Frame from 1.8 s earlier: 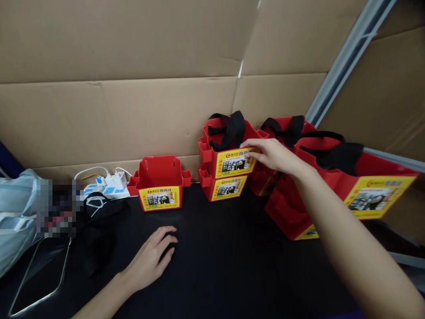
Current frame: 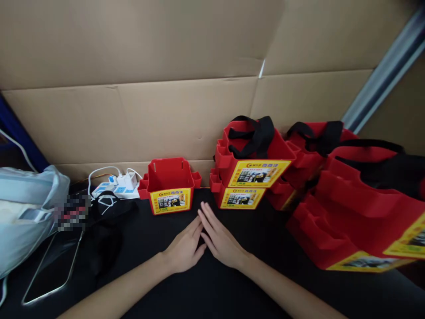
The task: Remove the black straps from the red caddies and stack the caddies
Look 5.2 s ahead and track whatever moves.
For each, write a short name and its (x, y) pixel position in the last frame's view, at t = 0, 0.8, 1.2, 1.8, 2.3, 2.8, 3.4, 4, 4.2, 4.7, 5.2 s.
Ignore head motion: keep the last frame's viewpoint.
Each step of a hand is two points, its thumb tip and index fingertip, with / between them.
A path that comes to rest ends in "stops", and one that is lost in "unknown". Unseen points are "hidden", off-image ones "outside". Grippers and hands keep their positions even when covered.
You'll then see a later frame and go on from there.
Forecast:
red caddy with yellow label: (170, 186) (170, 186) (170, 186) (170, 186) (170, 188) (189, 234) (184, 257) (183, 260) stops
black strap: (106, 239) (106, 239) (106, 239) (106, 239) (106, 239) (106, 239) (107, 233) (185, 165) (181, 159) (163, 166) (120, 162)
left hand: (205, 244)/(210, 219) (185, 247)/(194, 229) (185, 247)/(194, 229) (184, 245)/(192, 234) (159, 202)/(159, 194) (161, 251)/(163, 246) (131, 204)/(134, 203) (198, 164)/(191, 164) (179, 165)/(169, 168) (135, 148)/(139, 160) (57, 141)/(72, 153)
right hand: (206, 231)/(201, 207) (202, 245)/(192, 228) unknown

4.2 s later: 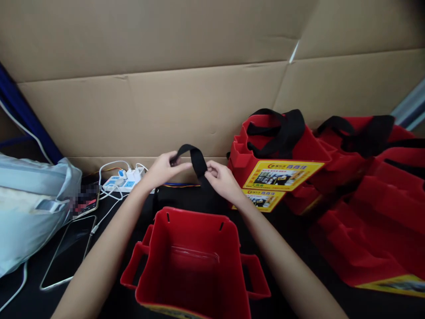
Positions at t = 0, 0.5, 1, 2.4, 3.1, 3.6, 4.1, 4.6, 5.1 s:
black strap: (194, 158) (173, 164) (129, 159) (186, 183) (168, 162) (194, 193) (168, 191) (168, 179) (176, 188)
left hand: (191, 164)/(179, 166) (144, 144)/(148, 156) (67, 136)/(82, 148) (176, 183)/(178, 169) (137, 149)/(141, 148) (200, 193)/(198, 200) (167, 186)/(159, 193) (146, 173)/(140, 180) (157, 183)/(153, 187)
right hand: (205, 174)/(206, 174) (199, 183)/(204, 191) (210, 184)/(212, 190) (199, 182)/(195, 176) (219, 185)/(208, 189) (208, 196)/(203, 202) (186, 202)/(181, 182) (198, 191)/(199, 187) (200, 185)/(200, 191)

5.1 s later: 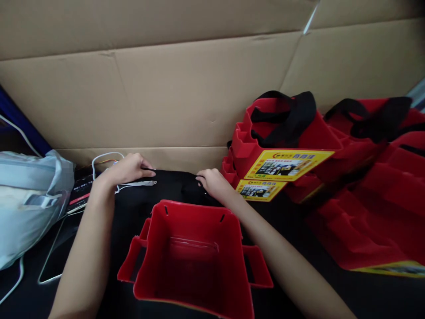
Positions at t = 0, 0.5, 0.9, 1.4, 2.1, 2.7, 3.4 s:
black strap: (174, 179) (184, 183) (164, 177) (172, 178) (207, 189) (210, 190) (209, 195)
left hand: (154, 175)/(150, 178) (186, 178)/(182, 182) (136, 176)/(129, 182) (153, 176)/(148, 180) (209, 220)/(213, 204) (204, 212)/(203, 210) (206, 213)/(220, 204)
right hand: (199, 176)/(199, 181) (186, 178)/(184, 171) (201, 175)/(200, 174) (199, 184)/(198, 177) (217, 202)/(204, 202) (222, 202)/(211, 202) (220, 212)/(205, 203)

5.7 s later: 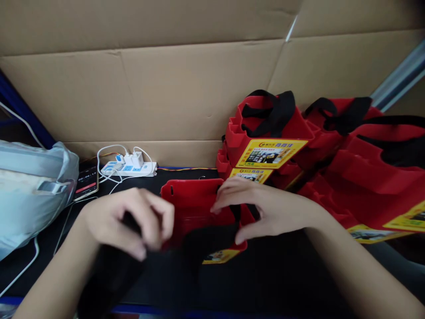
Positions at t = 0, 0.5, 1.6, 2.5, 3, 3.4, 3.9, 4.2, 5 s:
black strap: (193, 244) (184, 238) (164, 191) (178, 217) (172, 217) (179, 212) (185, 202) (188, 207) (180, 198)
right hand: (236, 241)/(214, 212) (207, 201)/(197, 181) (206, 205)/(207, 209) (216, 244)/(197, 219) (189, 219)/(188, 196) (231, 234)/(248, 251) (201, 213)/(216, 229) (174, 220)/(176, 206) (187, 206)/(196, 220)

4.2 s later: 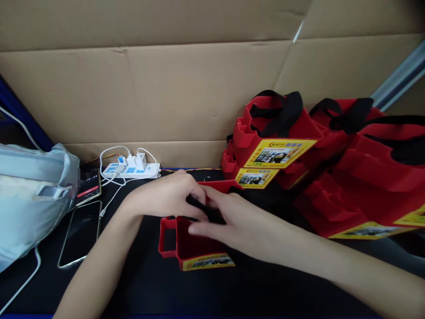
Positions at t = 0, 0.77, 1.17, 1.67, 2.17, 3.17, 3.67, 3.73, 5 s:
red caddy with yellow label: (207, 226) (207, 226) (207, 226) (207, 226) (212, 228) (217, 228) (214, 229) (214, 229) (211, 231)
black strap: (207, 211) (194, 201) (190, 200) (201, 234) (220, 210) (198, 206) (198, 196) (197, 196) (182, 162)
left hand: (202, 211)/(196, 211) (177, 181)/(181, 180) (175, 186)/(186, 193) (181, 187)/(184, 191) (169, 174)/(181, 164) (149, 170)/(159, 165) (173, 178)/(177, 180) (168, 174)/(174, 176) (183, 167)/(176, 169)
right hand: (196, 226)/(193, 210) (203, 209)/(212, 223) (203, 219)/(208, 229) (194, 194)/(199, 199) (216, 186)/(209, 195) (221, 187)/(206, 189) (223, 193)/(218, 199) (224, 194)/(217, 199) (184, 149)/(181, 147)

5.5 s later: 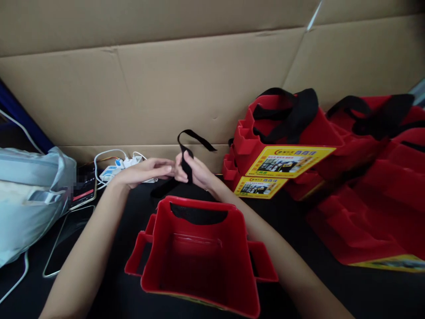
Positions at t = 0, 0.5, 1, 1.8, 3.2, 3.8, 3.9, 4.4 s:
black strap: (187, 167) (170, 162) (162, 174) (194, 164) (195, 169) (196, 172) stops
left hand: (174, 175)/(177, 175) (187, 132)/(191, 136) (156, 140)/(161, 131) (193, 166)/(187, 158) (198, 161)/(192, 165) (199, 162)/(195, 159) (199, 163)/(194, 159) (196, 163)/(193, 165)

